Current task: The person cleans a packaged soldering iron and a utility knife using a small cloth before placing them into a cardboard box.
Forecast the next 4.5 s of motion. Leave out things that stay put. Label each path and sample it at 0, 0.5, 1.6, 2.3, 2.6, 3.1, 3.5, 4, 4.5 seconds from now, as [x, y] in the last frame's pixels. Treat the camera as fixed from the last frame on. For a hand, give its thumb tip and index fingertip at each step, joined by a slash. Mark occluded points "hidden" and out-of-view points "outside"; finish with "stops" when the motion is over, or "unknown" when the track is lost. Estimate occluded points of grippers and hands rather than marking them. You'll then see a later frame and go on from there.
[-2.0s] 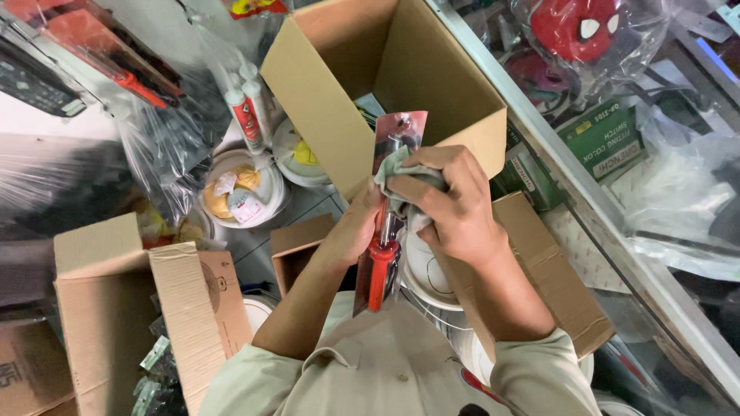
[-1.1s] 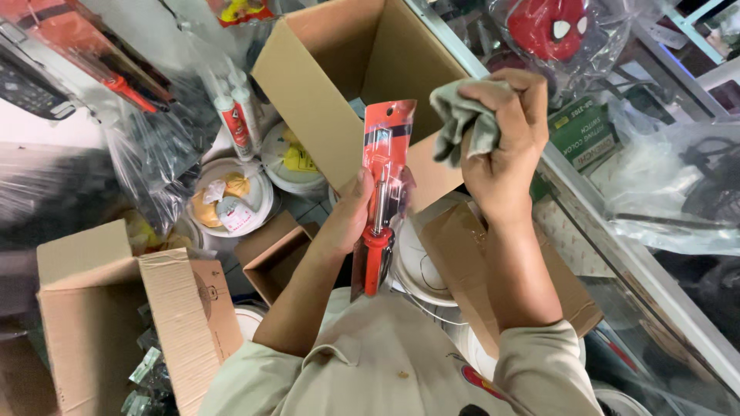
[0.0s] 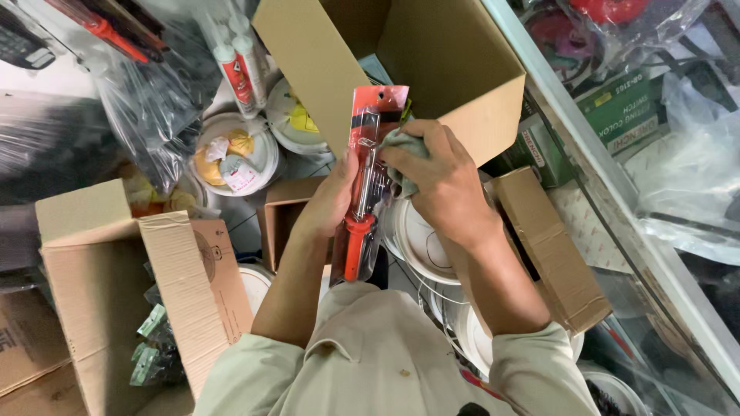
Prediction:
packaged soldering iron with red handle: [367, 187] [351, 168] [361, 165] [234, 171] [233, 170] [242, 182] [254, 189] [274, 198] [244, 140]
small grey-green cloth: [404, 156] [444, 147] [452, 189] [371, 171] [355, 183] [366, 181] [375, 183] [317, 192] [285, 169]
left hand: [346, 148]/[384, 143] [319, 121]/[369, 128] [304, 144]/[351, 112] [132, 152]/[188, 119] [140, 162]/[186, 132] [147, 178]/[188, 148] [171, 183]/[216, 157] [215, 152]/[286, 142] [258, 139]/[231, 117]
right hand: [414, 176]/[386, 151] [438, 153]/[439, 120] [456, 195]/[450, 174] [376, 177]/[347, 157] [351, 192]/[334, 178] [358, 188]/[348, 181] [381, 188]/[362, 180] [338, 211]/[306, 191] [312, 214]/[293, 151]

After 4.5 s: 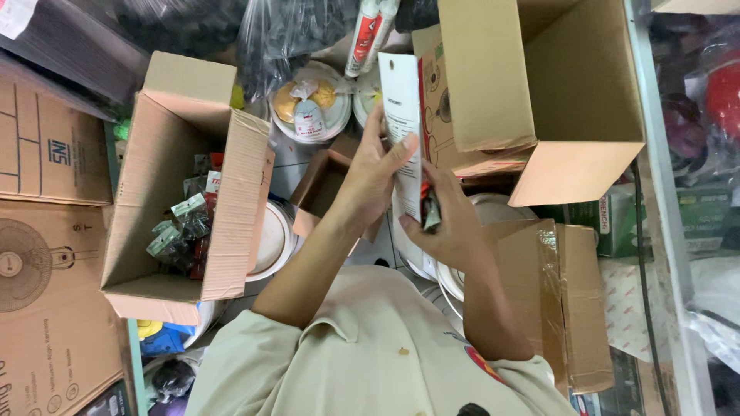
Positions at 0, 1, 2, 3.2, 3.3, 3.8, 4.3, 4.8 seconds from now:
packaged soldering iron with red handle: [407, 139] [328, 83] outside outside outside hidden hidden hidden
small grey-green cloth: [415, 177] [389, 106] outside [278, 29] [281, 60] [278, 177] [287, 225] [307, 239]
left hand: [408, 140]/[388, 103] [311, 66]/[334, 53] outside [287, 33]/[287, 28] [285, 57]/[291, 57] [286, 171]/[287, 171] [295, 212]/[281, 211] [306, 219]/[305, 224]
right hand: [403, 223]/[422, 163] [393, 103]/[392, 88] outside [297, 23]/[288, 24] [294, 52]/[287, 54] [317, 151]/[321, 143] [322, 204]/[336, 193] [348, 211]/[350, 209]

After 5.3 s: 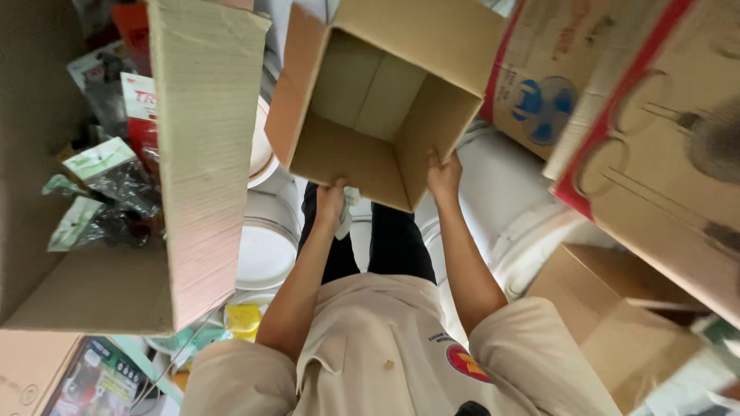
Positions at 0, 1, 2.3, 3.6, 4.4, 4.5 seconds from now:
small empty cardboard box: [376, 110] [299, 377] outside outside [250, 404] [250, 370]
left hand: [346, 173]/[348, 168] [298, 230]/[258, 198] [295, 351]/[278, 333] outside [263, 382]/[246, 377] [252, 356]/[237, 353]
right hand: [431, 145]/[438, 134] [477, 199]/[498, 165] [455, 333]/[466, 297] [390, 392]/[384, 358] [334, 320]/[326, 294] [320, 292]/[311, 267]

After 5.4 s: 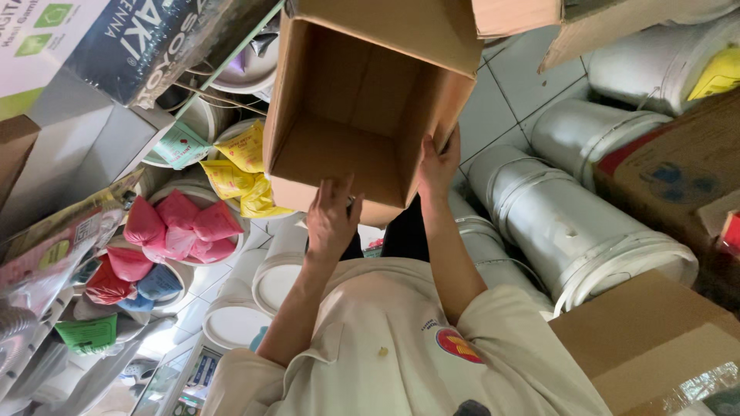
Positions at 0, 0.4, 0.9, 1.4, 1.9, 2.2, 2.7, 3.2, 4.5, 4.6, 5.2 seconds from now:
small grey-green cloth: hidden hidden hidden [392, 212] [384, 209] [480, 157] outside outside hidden hidden hidden
small empty cardboard box: [361, 110] [362, 107] [367, 109] [261, 167] [261, 167] [261, 167] [261, 167] hidden hidden hidden hidden
left hand: [362, 196]/[350, 172] [377, 207]/[368, 187] [380, 196]/[383, 172] [392, 213]/[392, 189] [376, 211]/[373, 188] [470, 168]/[476, 120] outside outside unknown
right hand: [424, 134]/[445, 111] [416, 145]/[440, 124] [414, 164]/[460, 136] [384, 164]/[400, 132] [399, 226]/[394, 174] [477, 177]/[500, 123] outside unknown

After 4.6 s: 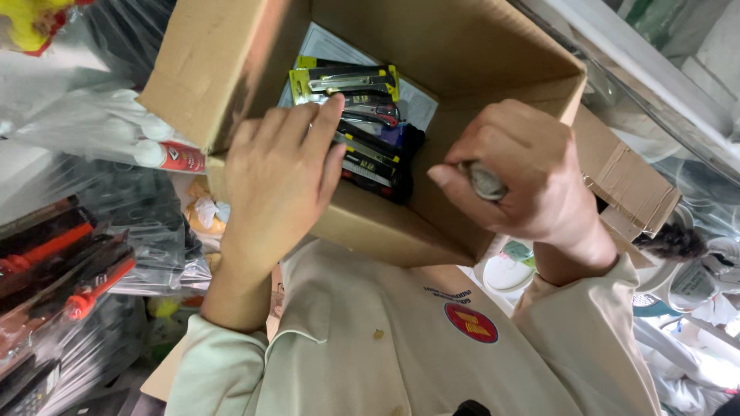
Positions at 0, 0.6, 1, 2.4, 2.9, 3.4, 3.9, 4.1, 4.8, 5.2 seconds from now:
small grey-green cloth: [486, 181] [449, 168] hidden [526, 80] [601, 177] [554, 157] [521, 126] outside [707, 193] [464, 248]
packaged soldering iron with red handle and price sticker: hidden hidden hidden [447, 81] [457, 199] [432, 216] [415, 195] [405, 202] [407, 181] [358, 142]
left hand: [342, 149]/[336, 96] [326, 150]/[326, 102] [301, 156]/[306, 99] [373, 184]/[331, 80] [372, 307]/[481, 196] [360, 317]/[462, 220] [361, 282]/[446, 190] [354, 276]/[424, 178] [373, 249]/[405, 142] [322, 211]/[382, 166]
right hand: [435, 171]/[459, 163] [407, 167]/[430, 151] [380, 159]/[371, 149] [488, 50]/[467, 23] [625, 124]/[581, 52] [587, 56]/[538, 75] [532, 70]/[492, 9] outside unknown

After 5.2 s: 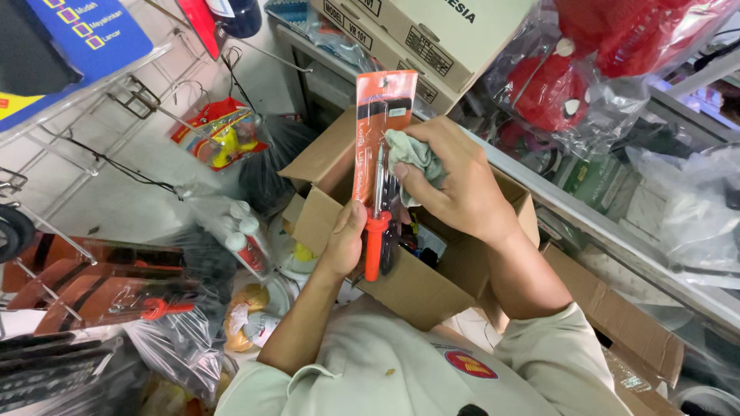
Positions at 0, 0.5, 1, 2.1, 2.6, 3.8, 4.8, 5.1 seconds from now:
small grey-green cloth: [413, 162] [471, 168] [431, 159] [402, 159] [414, 166] [434, 133] [373, 165] [374, 171]
packaged soldering iron with red handle and price sticker: [382, 176] [382, 189] [383, 179] [364, 171] [362, 166] [368, 162] [361, 139] [362, 145]
left hand: [359, 203]/[394, 199] [351, 218]/[395, 198] [358, 215]/[387, 183] [329, 188]/[382, 183] [329, 190]/[381, 175] [338, 186]/[382, 171] [332, 179]/[351, 138] [348, 182]/[350, 136]
right hand: [402, 169]/[407, 138] [473, 163]/[466, 145] [401, 151]/[437, 132] [401, 159]/[394, 145] [392, 169]/[385, 137] [430, 142]/[445, 110] [388, 183]/[364, 165] [388, 182]/[368, 169]

